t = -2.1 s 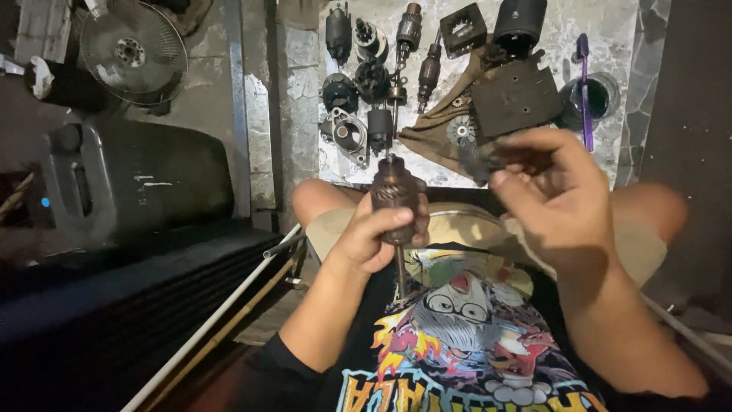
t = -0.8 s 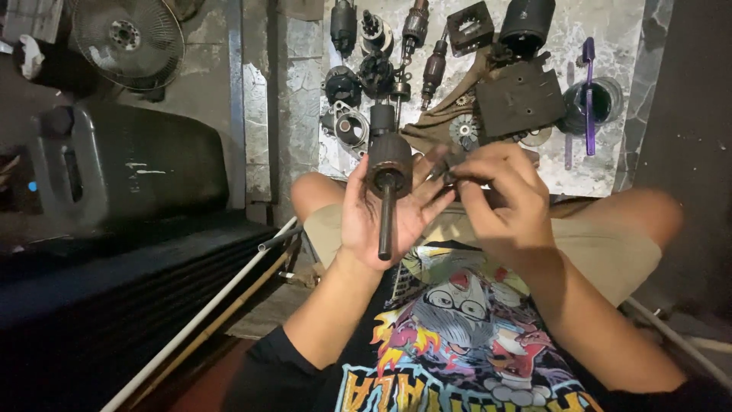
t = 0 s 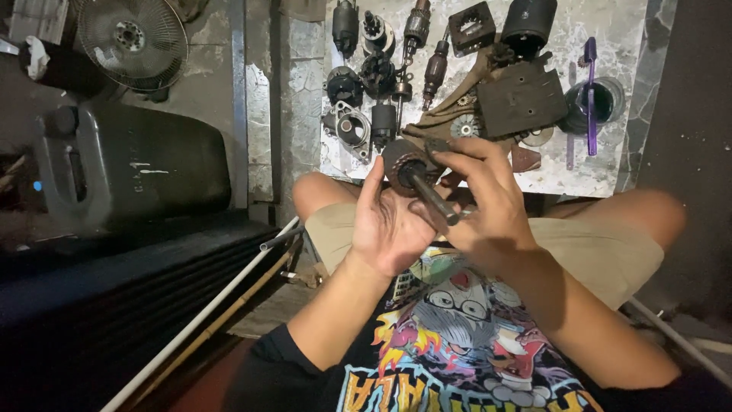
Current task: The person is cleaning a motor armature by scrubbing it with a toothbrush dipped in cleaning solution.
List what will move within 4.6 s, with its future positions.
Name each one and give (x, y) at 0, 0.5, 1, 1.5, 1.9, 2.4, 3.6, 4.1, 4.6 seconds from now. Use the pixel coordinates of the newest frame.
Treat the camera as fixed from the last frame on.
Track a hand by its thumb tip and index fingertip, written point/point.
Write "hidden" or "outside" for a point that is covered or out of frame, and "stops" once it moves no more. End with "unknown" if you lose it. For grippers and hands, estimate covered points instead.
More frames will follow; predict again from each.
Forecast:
motor armature with long shaft: (406, 167) (439, 172) (445, 208) (452, 215) (426, 203) (374, 213) (404, 196) (430, 202) (434, 203)
small dark piece of sandpaper: (439, 149) hidden hidden hidden (480, 153) (445, 146) stops
flat metal blade with dark handle: hidden hidden hidden hidden hidden (475, 149) (504, 152) (503, 186) (481, 186)
left hand: (377, 158)/(426, 157) (385, 188)/(435, 168) (470, 255)/(441, 167) (464, 263)/(447, 165) (439, 242)/(423, 155) (378, 216)/(385, 199) (403, 205)/(419, 173) (433, 214)/(446, 178) (439, 217)/(451, 182)
right hand: (424, 196)/(438, 151) (439, 201)/(461, 145) (464, 225)/(457, 174) (512, 194)/(463, 175) (511, 160)/(491, 136) (480, 162)/(486, 150) (515, 175)/(510, 148) (499, 209)/(513, 172) (479, 197)/(480, 174)

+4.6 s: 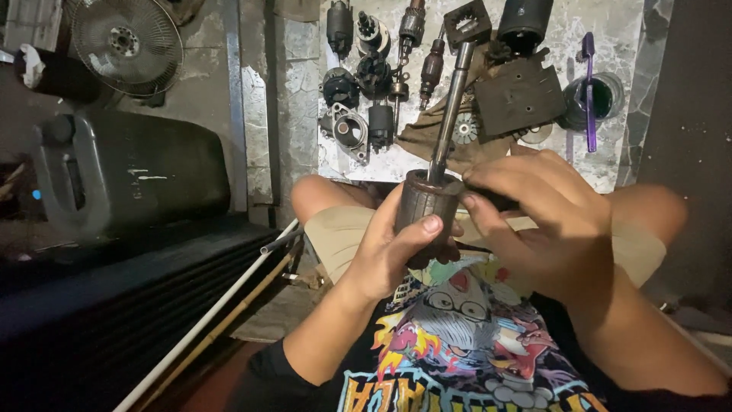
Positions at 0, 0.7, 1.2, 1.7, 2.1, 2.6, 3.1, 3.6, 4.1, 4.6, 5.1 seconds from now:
motor armature with long shaft: (429, 209) (428, 209) (426, 210) (425, 212) (423, 211) (424, 209) (379, 204) (370, 201) (390, 219) (400, 208) (394, 210)
purple toothbrush: (590, 93) (590, 93) (590, 93) (590, 93) (590, 93) (590, 93) (590, 93) (590, 93) (593, 75) (687, 100) (689, 92)
flat metal blade with dark handle: (475, 192) (472, 197) (473, 200) (473, 201) (474, 201) (472, 202) (473, 158) stops
left hand: (434, 223)/(446, 187) (445, 228)/(445, 194) (447, 231)/(440, 187) (451, 234)/(425, 186) (450, 232)/(414, 185) (451, 229)/(421, 185) (349, 194)/(405, 189) (345, 199)/(384, 177) (374, 220)/(399, 192) (382, 205)/(417, 182) (372, 207)/(409, 188)
right hand: (473, 203)/(474, 180) (474, 211)/(471, 190) (474, 210)/(473, 191) (471, 210)/(470, 190) (467, 212)/(466, 192) (465, 215)/(467, 194) (477, 173)/(480, 146) (564, 132)/(572, 125) (581, 117)/(601, 94) (695, 133)/(697, 116) (692, 110)/(694, 102)

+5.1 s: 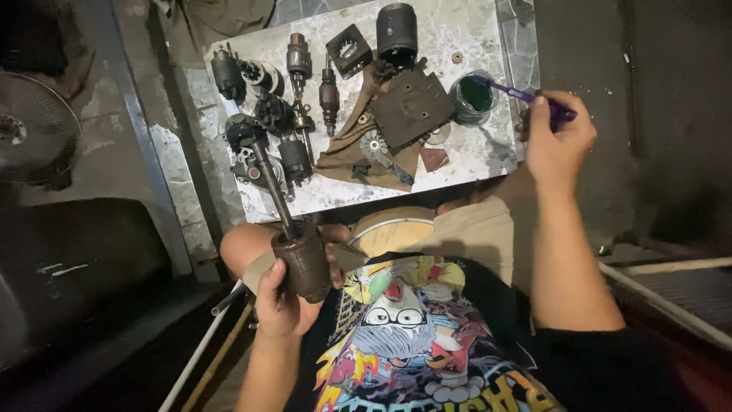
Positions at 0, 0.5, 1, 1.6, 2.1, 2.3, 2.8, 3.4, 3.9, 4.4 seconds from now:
motor armature with long shaft: (303, 259) (312, 253) (307, 253) (307, 262) (310, 253) (308, 254) (319, 245) (317, 243) (320, 237) (327, 244)
purple toothbrush: (525, 97) (521, 97) (509, 97) (525, 108) (532, 95) (468, 163) (314, 278) (288, 288) (322, 283) (312, 301)
left hand: (279, 262)/(314, 233) (282, 258)/(326, 226) (283, 257)/(315, 225) (286, 264)/(313, 234) (308, 270)/(317, 229) (312, 268)/(313, 228) (329, 264)/(327, 222) (328, 257)/(329, 222) (332, 255)/(334, 219) (342, 261)/(338, 223)
right hand: (542, 105)/(542, 97) (524, 97)/(523, 101) (529, 96)/(534, 102) (562, 95)/(569, 98) (601, 134)/(596, 108) (568, 140)/(560, 122) (461, 218)/(459, 205) (443, 223)/(433, 211) (457, 219)/(452, 208) (450, 228)/(446, 221)

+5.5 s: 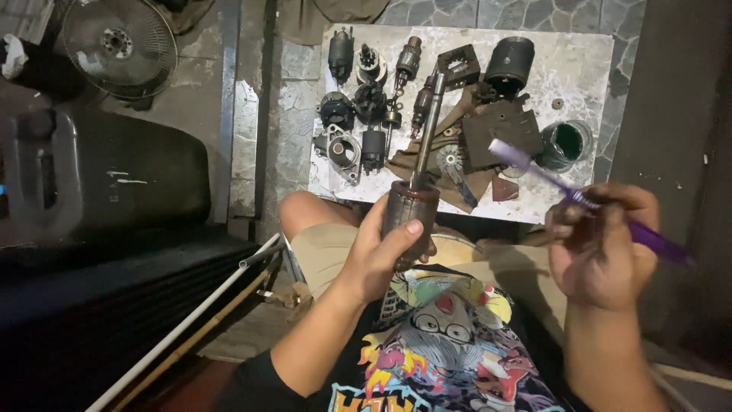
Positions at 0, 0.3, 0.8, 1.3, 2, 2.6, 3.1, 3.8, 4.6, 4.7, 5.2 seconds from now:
motor armature with long shaft: (409, 216) (404, 213) (403, 212) (400, 210) (398, 204) (396, 206) (398, 207) (395, 213) (400, 207) (404, 210) (389, 199)
purple toothbrush: (581, 200) (521, 204) (502, 226) (488, 212) (504, 208) (495, 201) (470, 199) (451, 192) (497, 187) (465, 197) (505, 184)
left hand: (415, 228)/(423, 199) (413, 228)/(414, 195) (418, 228)/(411, 193) (416, 225)/(409, 190) (411, 220)/(402, 180) (407, 224)/(405, 186) (427, 226)/(399, 173) (401, 217)/(387, 190) (400, 222)/(412, 180) (419, 227)/(417, 189) (401, 209)/(391, 176)
right hand: (613, 207)/(608, 199) (550, 251)/(520, 208) (501, 239)/(501, 219) (491, 223)/(491, 210) (503, 216)/(509, 204) (492, 209)/(495, 199) (468, 198)/(464, 189) (452, 192)/(454, 185) (495, 194)/(500, 181) (469, 206)/(471, 193) (503, 184)/(504, 180)

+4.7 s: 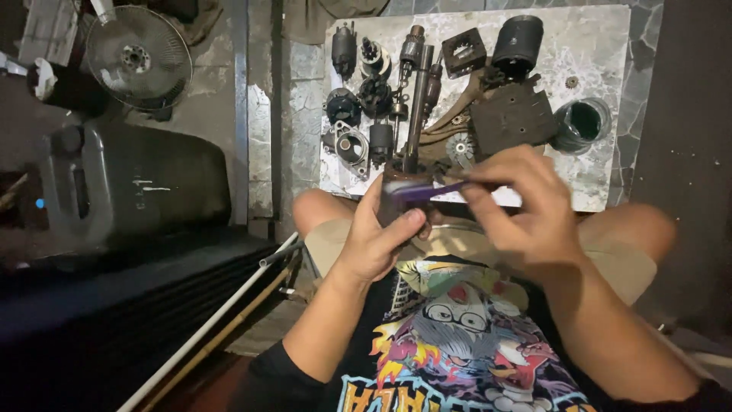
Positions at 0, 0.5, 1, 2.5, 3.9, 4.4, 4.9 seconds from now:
motor armature with long shaft: (405, 201) (390, 191) (400, 197) (405, 190) (397, 199) (398, 201) (403, 198)
purple toothbrush: (467, 185) (510, 171) (453, 179) (467, 181) (457, 180) (466, 180) (464, 188)
left hand: (420, 218)/(418, 180) (401, 200)/(391, 168) (420, 205)/(410, 181) (418, 200)/(392, 174) (390, 197)/(382, 180) (374, 193)/(390, 174) (387, 195)/(400, 182)
right hand: (471, 195)/(472, 181) (507, 170)/(509, 166) (451, 180)/(454, 173) (464, 182)/(467, 174) (455, 182)/(457, 174) (461, 181)/(462, 173) (464, 189)/(466, 179)

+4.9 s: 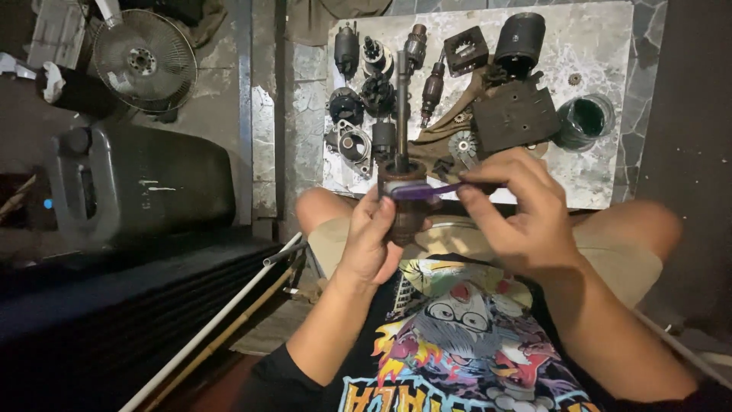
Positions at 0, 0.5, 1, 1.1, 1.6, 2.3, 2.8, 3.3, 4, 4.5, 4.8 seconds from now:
motor armature with long shaft: (403, 198) (404, 202) (395, 203) (404, 206) (394, 212) (405, 217) (404, 213) (389, 206) (395, 201) stops
purple toothbrush: (463, 187) (479, 185) (496, 185) (487, 182) (503, 182) (468, 198) (488, 199) (518, 189) (508, 193) (503, 192) (470, 190)
left hand: (386, 195)/(400, 182) (373, 189)/(417, 179) (380, 204)/(403, 193) (388, 204)/(410, 195) (395, 222)/(422, 202) (398, 233)/(432, 212) (410, 233)/(417, 187) (413, 229)/(377, 186) (421, 219)/(379, 183) (416, 210)/(371, 177) (416, 214)/(383, 183)
right hand: (464, 188)/(465, 178) (483, 197)/(488, 182) (495, 182)/(499, 176) (486, 186)/(489, 179) (502, 180)/(506, 173) (464, 198)/(468, 190) (489, 207)/(494, 193) (520, 198)/(528, 186) (516, 202)/(519, 188) (506, 201)/(518, 190) (475, 198)/(484, 183)

